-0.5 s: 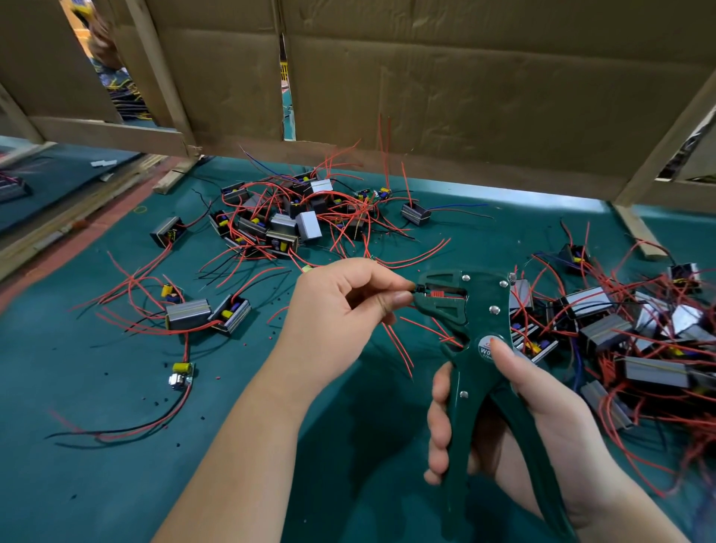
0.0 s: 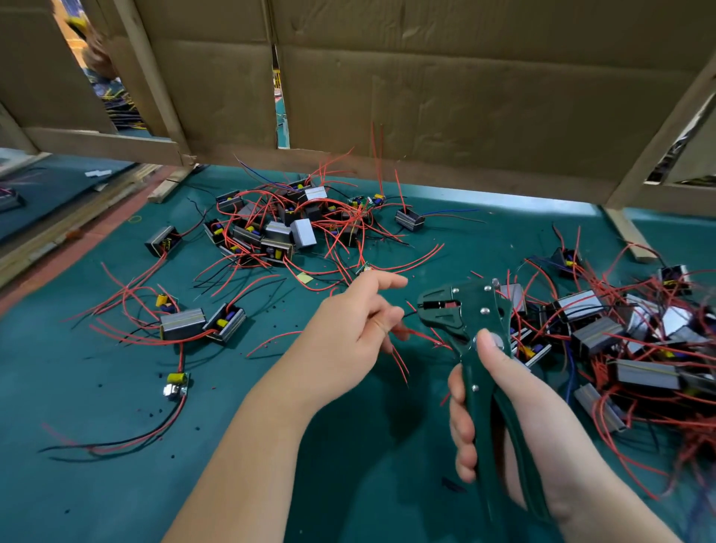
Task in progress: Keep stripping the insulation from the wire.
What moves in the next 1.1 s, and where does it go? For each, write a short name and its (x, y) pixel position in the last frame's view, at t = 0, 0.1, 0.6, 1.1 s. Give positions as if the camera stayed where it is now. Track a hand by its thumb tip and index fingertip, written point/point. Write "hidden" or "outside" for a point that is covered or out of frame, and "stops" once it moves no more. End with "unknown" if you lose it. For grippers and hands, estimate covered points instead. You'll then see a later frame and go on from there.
small metal-cased driver module with red and black wires: (401, 318) (401, 320) (332, 278) (274, 316)
left hand: (396, 308)/(410, 286) (394, 314)/(408, 299) (327, 275)/(330, 282) (470, 319)/(469, 360)
right hand: (477, 330)/(453, 402) (474, 335)/(451, 403) (488, 346)/(438, 375) (448, 346)/(449, 314)

